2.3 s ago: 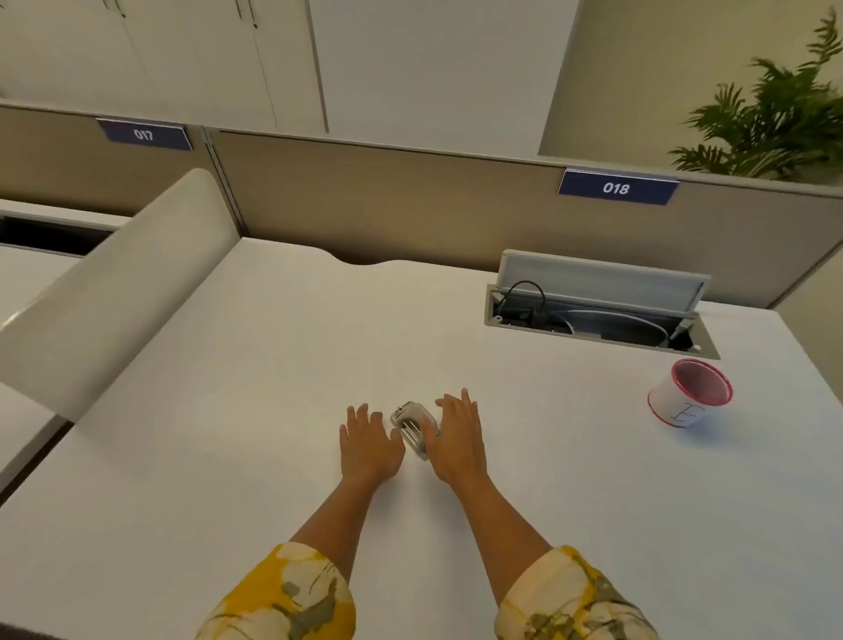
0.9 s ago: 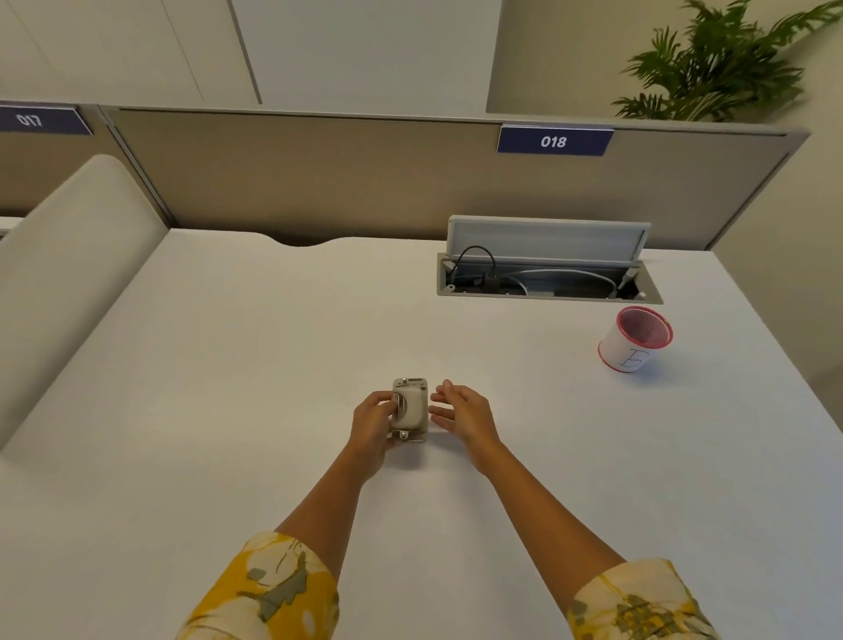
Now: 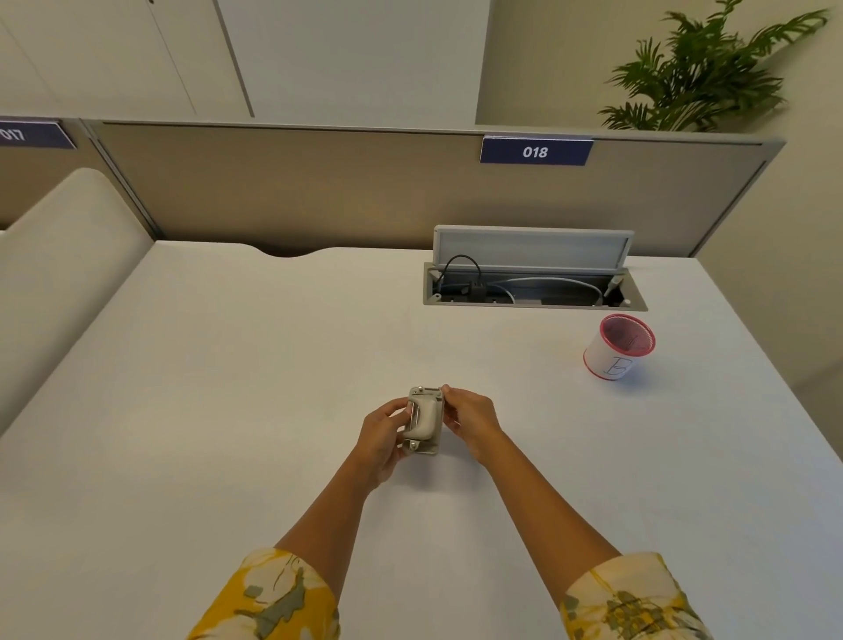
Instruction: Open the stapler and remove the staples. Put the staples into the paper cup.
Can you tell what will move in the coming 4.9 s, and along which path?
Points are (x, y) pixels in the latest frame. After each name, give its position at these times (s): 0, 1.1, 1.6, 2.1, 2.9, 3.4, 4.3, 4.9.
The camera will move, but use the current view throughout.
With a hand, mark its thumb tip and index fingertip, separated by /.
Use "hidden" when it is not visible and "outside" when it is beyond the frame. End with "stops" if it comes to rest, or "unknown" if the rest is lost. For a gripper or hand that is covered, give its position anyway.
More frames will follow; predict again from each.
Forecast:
grey metal stapler / hole punch body: (424, 420) (414, 420) (417, 415) (427, 407) (426, 412) (453, 408) (496, 435) (497, 438)
left hand: (412, 414)/(422, 405) (397, 389)/(417, 405) (397, 386)/(419, 399) (424, 404)/(444, 401) (423, 410)/(437, 418) (413, 411)/(432, 414) (404, 412)/(420, 411) (418, 404)/(436, 406)
right hand: (445, 388)/(441, 393) (418, 398)/(422, 402) (420, 394)/(424, 395) (439, 383)/(436, 387) (445, 388)/(437, 407) (466, 397)/(453, 399) (493, 430)/(490, 428) (497, 428)/(508, 426)

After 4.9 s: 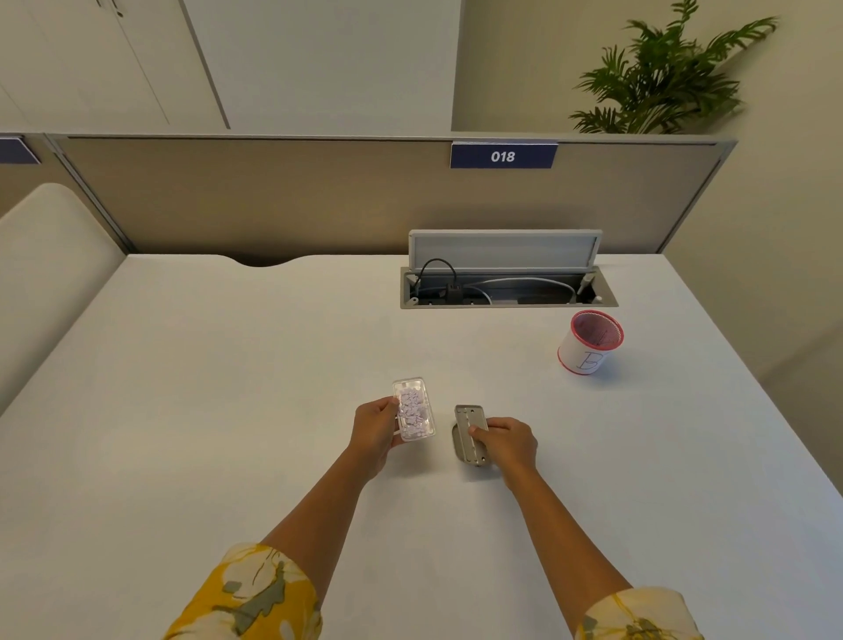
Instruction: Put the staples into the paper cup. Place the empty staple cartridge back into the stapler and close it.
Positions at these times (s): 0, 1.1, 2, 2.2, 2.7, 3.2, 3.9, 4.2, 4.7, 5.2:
grey metal stapler / hole punch body: (470, 434) (504, 435) (504, 435) (504, 435) (504, 435) (504, 435) (504, 435) (504, 435) (504, 435) (468, 421)
clear plastic tray: (414, 409) (547, 375) (606, 323) (600, 326) (600, 327) (602, 328) (612, 320) (604, 314) (492, 346) (402, 375)
pile of small pale scraps: (414, 409) (545, 377) (600, 331) hidden hidden hidden hidden hidden hidden hidden
left hand: (395, 406)/(413, 407) (509, 365)/(518, 380) (573, 365)/(582, 325) (571, 367)/(582, 331) (577, 367)/(586, 334) (579, 369)/(585, 335) (581, 370)/(577, 330) (568, 350)/(558, 320) (485, 341)/(479, 336) (398, 370)/(400, 366)
right hand: (473, 426)/(485, 423) (581, 356)/(581, 358) (627, 314)/(633, 311) (609, 316)/(614, 319) (612, 332)/(619, 325) (617, 329)/(624, 319) (637, 319)/(643, 312) (629, 329)/(635, 329) (499, 373)/(499, 369) (450, 409)/(472, 401)

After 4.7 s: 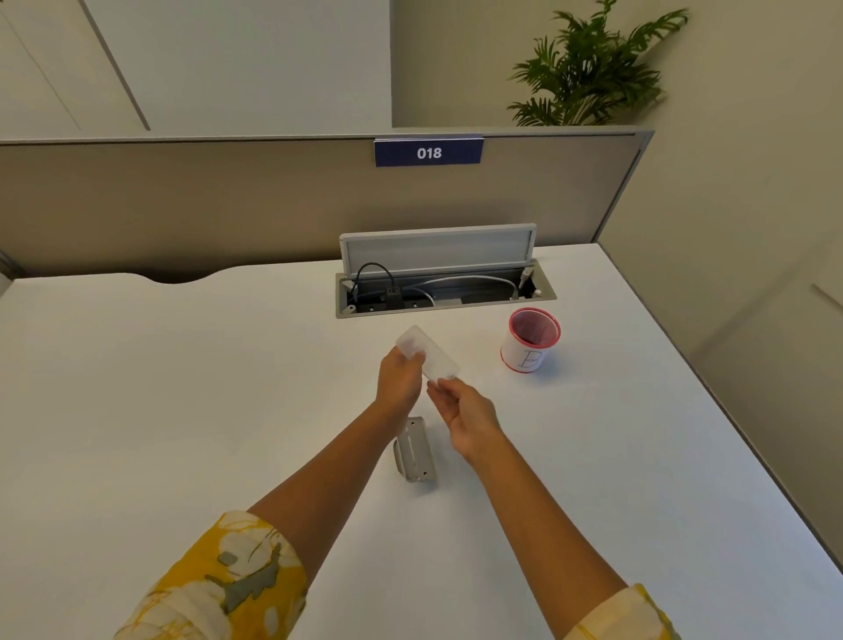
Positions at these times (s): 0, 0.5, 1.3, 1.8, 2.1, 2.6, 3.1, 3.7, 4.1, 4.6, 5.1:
grey metal stapler / hole punch body: (414, 450) (397, 443) (410, 446) (344, 440) (338, 447) (342, 445) (353, 460) (352, 466) (348, 447) (330, 434) (333, 434)
clear plastic tray: (427, 355) (333, 394) (321, 436) (341, 447) hidden hidden hidden hidden hidden hidden hidden
left hand: (418, 351)/(414, 345) (327, 390)/(331, 384) (313, 417)/(325, 412) (334, 420)/(359, 411) (334, 425)/(362, 414) (338, 419)/(365, 405) (354, 434)/(376, 420) (356, 444)/(374, 422) (352, 430)/(361, 406) (335, 422)/(335, 399) (320, 416)/(336, 408)
right hand: (434, 383)/(436, 378) (386, 426)/(410, 414) (432, 436)/(420, 437) (366, 428)/(372, 400) (361, 434)/(363, 413) (371, 431)/(372, 412) (385, 410)/(382, 412) (377, 423)/(378, 420) (379, 412)/(379, 411) (363, 441)/(362, 436) (373, 434)/(370, 432)

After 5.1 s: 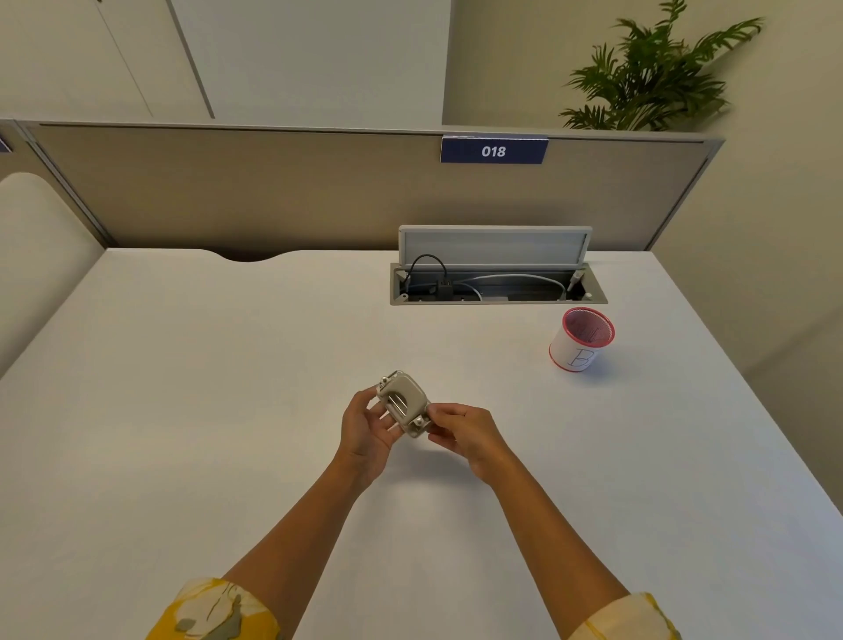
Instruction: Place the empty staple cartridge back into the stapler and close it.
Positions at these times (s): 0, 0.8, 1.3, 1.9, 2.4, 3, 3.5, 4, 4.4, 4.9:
grey metal stapler / hole punch body: (404, 402) (432, 436) (423, 432) (421, 428) (397, 410) (367, 382) (342, 334) (332, 315) stops
left hand: (381, 390)/(396, 385) (423, 432)/(437, 431) (416, 425)/(430, 414) (417, 427)/(424, 417) (396, 412)/(384, 399) (365, 370)/(366, 360) (339, 325)/(328, 330) (336, 308)/(314, 312) (332, 320)/(309, 312) (334, 334)/(308, 322)
right hand: (429, 412)/(426, 410) (450, 401)/(439, 408) (446, 414)/(438, 405) (443, 407)/(438, 400) (399, 404)/(408, 397) (368, 362)/(381, 351) (341, 341)/(350, 324) (349, 320)/(347, 307) (349, 314)/(346, 301) (354, 322)/(363, 305)

